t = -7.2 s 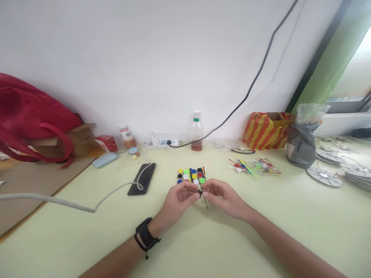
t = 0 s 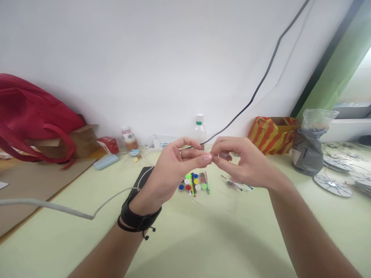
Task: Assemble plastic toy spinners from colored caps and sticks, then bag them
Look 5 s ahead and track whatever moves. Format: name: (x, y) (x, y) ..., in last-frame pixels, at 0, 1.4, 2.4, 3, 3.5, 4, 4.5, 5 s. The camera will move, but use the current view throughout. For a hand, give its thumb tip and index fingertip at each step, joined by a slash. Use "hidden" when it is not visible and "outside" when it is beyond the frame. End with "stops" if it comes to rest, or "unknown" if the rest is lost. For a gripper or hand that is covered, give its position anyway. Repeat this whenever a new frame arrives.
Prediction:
clear plastic bag: (208, 170) (197, 156) (200, 150) (199, 151) (199, 164) (199, 165) (203, 164) (202, 159)
left hand: (214, 159)/(201, 151) (187, 151)/(184, 147) (192, 151)/(193, 150) (190, 149)/(197, 146) (186, 149)/(209, 157) (177, 143)/(201, 153) (214, 179)/(212, 146) (201, 170)/(197, 145)
right hand: (218, 162)/(216, 168) (213, 155)/(210, 145) (214, 148)/(214, 146) (215, 149)/(210, 151) (225, 160)/(197, 162) (228, 145)/(191, 153) (221, 137)/(196, 159) (224, 144)/(219, 154)

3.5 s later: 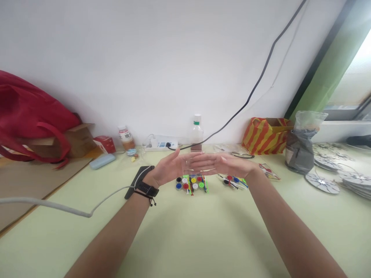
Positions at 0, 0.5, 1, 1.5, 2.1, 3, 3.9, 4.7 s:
clear plastic bag: (196, 162) (196, 164) (199, 162) (199, 158) (198, 158) (197, 165) (196, 168) (194, 172)
red toy spinner: (230, 178) (230, 178) (230, 178) (230, 178) (230, 178) (231, 147) (191, 172) (189, 178)
yellow toy spinner: (238, 177) (238, 177) (238, 177) (238, 177) (238, 177) hidden (217, 146) (196, 173)
left hand: (183, 148)/(206, 156) (174, 142)/(198, 153) (210, 177)/(209, 146) (197, 168)/(194, 145) (197, 175)/(195, 156) (196, 173)/(199, 162) (194, 162)/(203, 164) (194, 162)/(203, 165)
right hand: (221, 158)/(194, 161) (224, 144)/(188, 152) (217, 136)/(193, 158) (220, 143)/(216, 153) (230, 170)/(230, 170) (235, 141)/(237, 139) (218, 137)/(219, 133) (207, 157)/(206, 159)

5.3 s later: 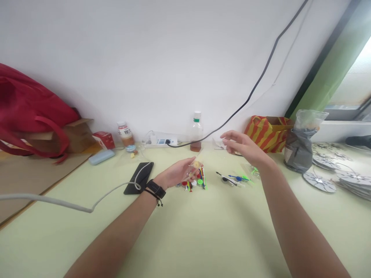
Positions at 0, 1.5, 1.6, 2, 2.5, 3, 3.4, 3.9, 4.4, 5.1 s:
clear plastic bag: (195, 169) (199, 166) (199, 166) (201, 164) (201, 164) (200, 165) (202, 165) (203, 166) (205, 166) (199, 169)
red toy spinner: (193, 173) (201, 164) (201, 164) (198, 160) (199, 168) (198, 168) (200, 168) hidden hidden hidden
yellow toy spinner: (197, 165) (196, 163) (196, 162) (195, 159) (194, 159) (193, 158) (195, 159) (197, 161) (195, 162) (193, 164)
green toy spinner: (245, 178) (218, 143) (218, 145) (211, 162) (208, 167) (208, 167) (210, 168) (210, 171) (214, 170) (205, 170)
blue toy spinner: (238, 178) (238, 178) (238, 178) (238, 178) (239, 179) (236, 126) (220, 141) (212, 165) (210, 166) (203, 166)
left hand: (197, 158)/(202, 168) (204, 170)/(203, 164) (205, 169)/(203, 163) (203, 167)/(200, 161) (202, 165)/(200, 160) (202, 165)/(200, 159) (203, 166)/(201, 161) (205, 168)/(203, 161) (206, 170)/(206, 153) (206, 167)/(204, 164)
right hand: (224, 143)/(223, 142) (223, 137)/(223, 135) (223, 139)/(222, 137) (227, 148)/(224, 148) (238, 180)/(232, 177) (244, 127)/(244, 128) (229, 139)/(228, 140) (218, 149)/(216, 153) (213, 150)/(211, 152) (223, 173)/(222, 170)

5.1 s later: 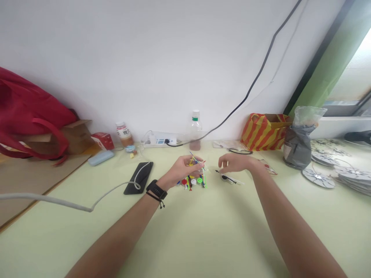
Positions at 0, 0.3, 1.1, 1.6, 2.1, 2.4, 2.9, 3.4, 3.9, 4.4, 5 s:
black toy spinner: (224, 177) (224, 177) (224, 177) (224, 177) (224, 177) (224, 177) (232, 145) (211, 153) (204, 163) (200, 169) (193, 204)
clear plastic bag: (198, 168) (201, 168) (200, 170) (201, 169) (202, 169) (196, 166) (198, 168) (204, 171) (204, 170) (204, 171) (199, 200)
yellow toy spinner: (192, 163) (195, 167) (196, 170) (196, 170) (197, 168) (191, 164) (193, 168) (199, 171) hidden hidden hidden
green toy spinner: (205, 169) (204, 169) (204, 172) (204, 173) (205, 171) (200, 164) (201, 170) (207, 174) (208, 171) (209, 173) (203, 206)
white toy spinner: (231, 179) (232, 179) (217, 143) (209, 162) (208, 166) (201, 160) (203, 165) (211, 170) hidden hidden hidden
left hand: (205, 166)/(203, 163) (208, 177)/(207, 168) (209, 179)/(205, 172) (208, 178)/(202, 172) (209, 178)/(207, 170) (204, 172)/(202, 167) (205, 177)/(202, 170) (211, 182)/(209, 176) (212, 179)/(208, 173) (212, 180)/(210, 173) (208, 213)/(211, 192)
right hand: (222, 171)/(222, 169) (228, 176)/(226, 175) (220, 137)/(220, 138) (214, 150)/(216, 153) (212, 141)/(217, 150) (229, 175)/(234, 172) (239, 144)/(238, 146) (217, 147)/(211, 149) (207, 151)/(210, 160) (201, 157)/(206, 172) (204, 188)/(201, 174)

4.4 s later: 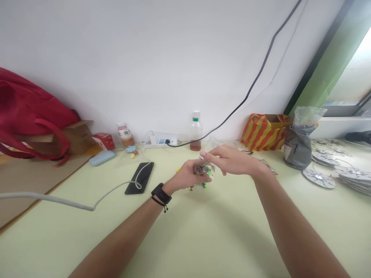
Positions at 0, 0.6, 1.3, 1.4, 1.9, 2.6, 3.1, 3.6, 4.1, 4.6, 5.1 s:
black toy spinner: (200, 169) (194, 203) (190, 211) (190, 212) (191, 219) (192, 216) (197, 217) (205, 211) (189, 224) (185, 220) (186, 218)
clear plastic bag: (204, 171) (199, 199) (200, 207) (198, 208) (200, 214) (201, 212) (206, 211) (211, 205) (197, 220) (194, 213) (196, 212)
red toy spinner: hidden hidden (199, 215) (197, 216) (197, 224) (198, 219) (204, 222) (212, 217) (196, 234) (192, 228) (195, 227)
green toy spinner: (209, 173) (204, 205) (204, 212) (204, 214) (206, 221) (205, 219) (211, 220) (219, 216) (203, 230) (200, 223) (201, 222)
blue toy spinner: hidden hidden (198, 206) (199, 208) (200, 214) hidden hidden hidden (198, 221) (194, 215) (195, 214)
left hand: (212, 180)/(211, 173) (208, 212)/(211, 192) (192, 188)/(196, 190) (193, 190)/(197, 194) (193, 191)/(194, 195) (195, 197)/(195, 191) (201, 208)/(198, 199) (203, 217)/(200, 216) (195, 195)/(194, 195) (185, 185)/(189, 185) (189, 189)/(189, 186)
right hand: (201, 157)/(206, 172) (205, 188)/(202, 174) (201, 192)/(201, 193) (199, 195)/(199, 190) (200, 201)/(204, 201) (204, 200)/(204, 201) (207, 188)/(209, 188) (215, 179)/(217, 182) (201, 193)/(200, 191) (212, 182)/(205, 187) (205, 188)/(204, 187)

